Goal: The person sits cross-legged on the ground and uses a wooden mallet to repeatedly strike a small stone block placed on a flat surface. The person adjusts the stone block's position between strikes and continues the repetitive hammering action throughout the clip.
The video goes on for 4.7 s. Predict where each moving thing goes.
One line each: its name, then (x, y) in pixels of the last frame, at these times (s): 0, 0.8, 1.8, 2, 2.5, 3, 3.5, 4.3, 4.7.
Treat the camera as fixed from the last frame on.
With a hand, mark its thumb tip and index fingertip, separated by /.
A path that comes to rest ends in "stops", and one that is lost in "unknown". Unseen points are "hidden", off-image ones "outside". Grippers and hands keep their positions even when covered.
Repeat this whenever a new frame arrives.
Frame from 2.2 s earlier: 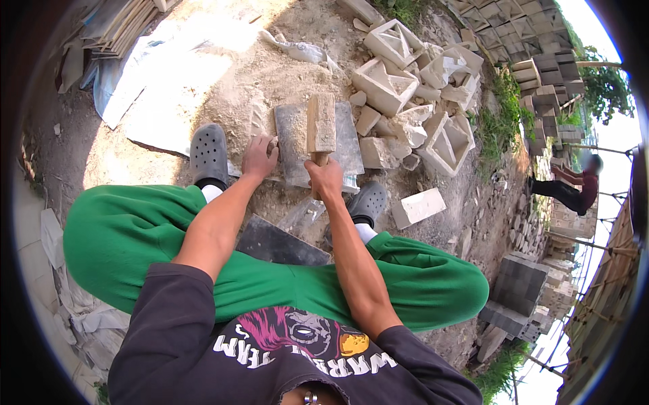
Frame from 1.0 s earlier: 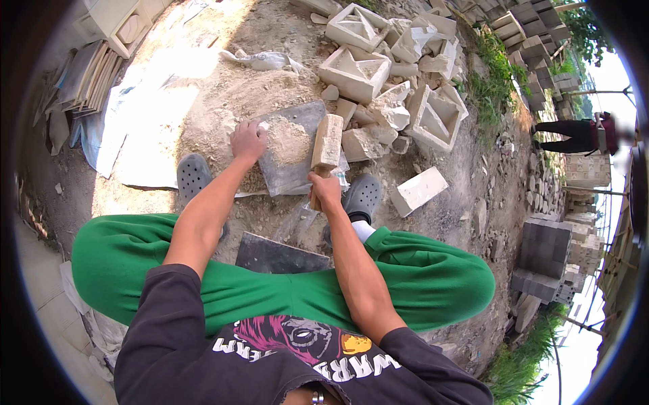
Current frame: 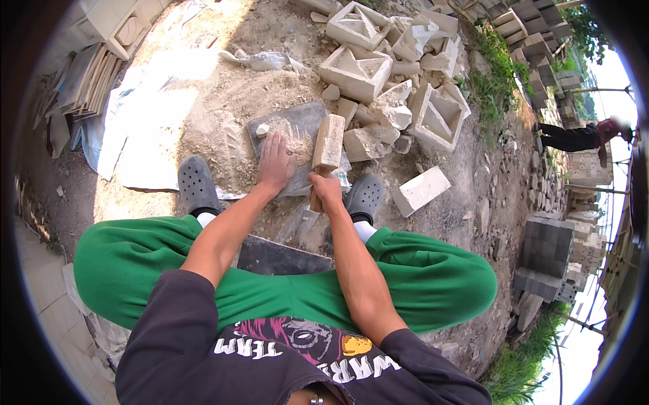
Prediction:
wooden mallet: (328, 148) (330, 146) (329, 145) (330, 144) (356, 135) (400, 124) (385, 120) (290, 122) (363, 112)
gray square tile slab: (295, 148) (295, 148) (295, 148) (295, 148) (296, 143) (266, 92) (258, 97) (253, 96) (293, 112)
small whitish stone chunk: (263, 130) (263, 130) (236, 179) stops
left hand: (296, 158)/(285, 139) (274, 153)/(256, 142) (241, 178)/(234, 169) (255, 170)/(250, 169) (268, 154)/(270, 168) (225, 108)/(232, 112) (227, 109)/(233, 109) (227, 111)/(233, 112) (271, 131)/(275, 131)
right hand: (310, 176)/(313, 182) (311, 175)/(313, 180) (310, 174)/(311, 179) (311, 173)/(313, 179) (332, 154)/(333, 159) (370, 134)/(370, 140) (357, 136)/(357, 141) (282, 162)/(289, 158) (329, 145)/(331, 146)

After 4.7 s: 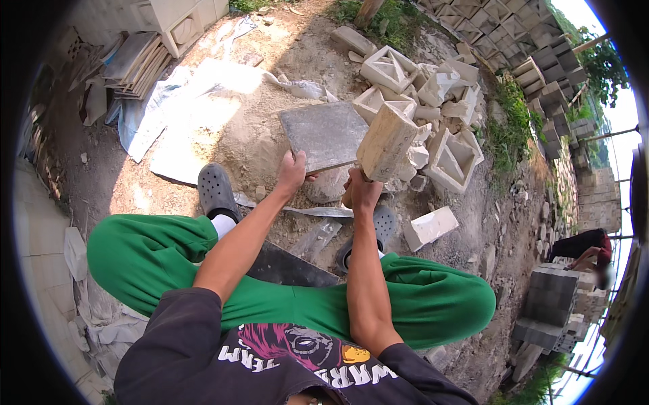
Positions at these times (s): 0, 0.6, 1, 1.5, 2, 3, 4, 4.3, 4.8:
wooden mallet: (384, 145) (353, 180) (348, 181) (359, 184) (340, 173) (332, 176) (339, 157) (329, 162) (323, 164)
gray square tile slab: (324, 136) (316, 167) stops
small whitish stone chunk: (261, 190) (259, 191) (258, 191) (295, 173) (290, 173) (309, 170) stops
left hand: (301, 151)/(305, 153) (282, 186)/(275, 180) (264, 195)/(253, 190) (298, 175)/(292, 174) (295, 175)/(288, 175) (306, 174)/(301, 166) (308, 169)/(304, 172) stops
right hand: (352, 170)/(353, 172) (329, 199)/(331, 203) (326, 200)/(329, 203) (333, 197)/(332, 201) (321, 200)/(324, 200) (318, 205)/(322, 213) (322, 188)/(325, 194) (322, 192)/(327, 198) (313, 193)/(318, 201)

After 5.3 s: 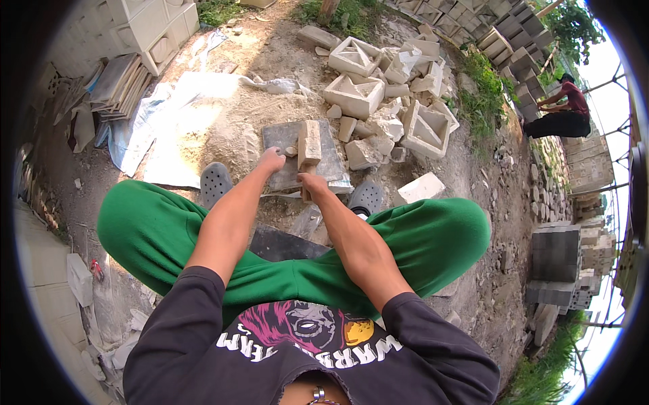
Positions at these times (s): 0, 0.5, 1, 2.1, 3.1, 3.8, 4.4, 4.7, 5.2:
wooden mallet: (309, 147) (309, 161) (312, 152) (307, 146) (296, 151) (298, 143) (305, 137) (298, 155) (309, 159)
small whitish stone chunk: (291, 151) (292, 161) (291, 164) (289, 160) (283, 160) stops
left hand: (284, 157)/(279, 150) (290, 159)/(287, 156) (289, 163)/(285, 164) (284, 158)/(282, 160) (281, 157)/(278, 159) (279, 157)/(277, 161) (282, 157)/(279, 162) (280, 155)/(277, 158) (278, 142)/(285, 134)
right hand: (297, 179)/(302, 184) (299, 189)/(304, 192) (301, 178)/(306, 183) (298, 173)/(304, 178) (294, 176)/(302, 178) (294, 173)/(301, 176) (294, 168)/(300, 171) (294, 184)/(302, 190) (297, 184)/(301, 192)

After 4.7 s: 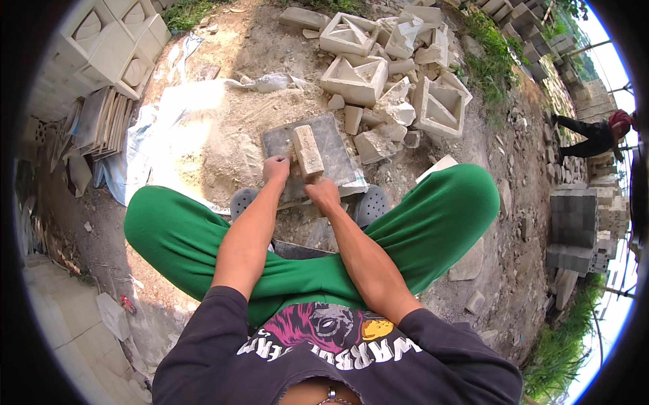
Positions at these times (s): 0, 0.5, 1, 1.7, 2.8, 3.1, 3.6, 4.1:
wooden mallet: (307, 155) (320, 158) (320, 154) (323, 154) (314, 145) (316, 155) (320, 139) (312, 146)
small whitish stone chunk: (292, 160) (287, 162) (289, 159) (304, 152) (288, 168) (289, 164) (299, 156) hidden
left hand: (288, 157)/(285, 160) (283, 142)/(290, 132) (289, 150)/(291, 147) (302, 154)/(304, 153) (289, 173)/(285, 164) (289, 169)/(287, 159) (295, 162)/(294, 155) (286, 165)/(282, 159)
right hand: (308, 188)/(317, 192) (311, 187)/(316, 194) (309, 186)/(315, 190) (312, 184)/(319, 188) (311, 180)/(318, 180) (315, 187)/(322, 191) (315, 176)/(320, 177) (310, 180)/(318, 181)

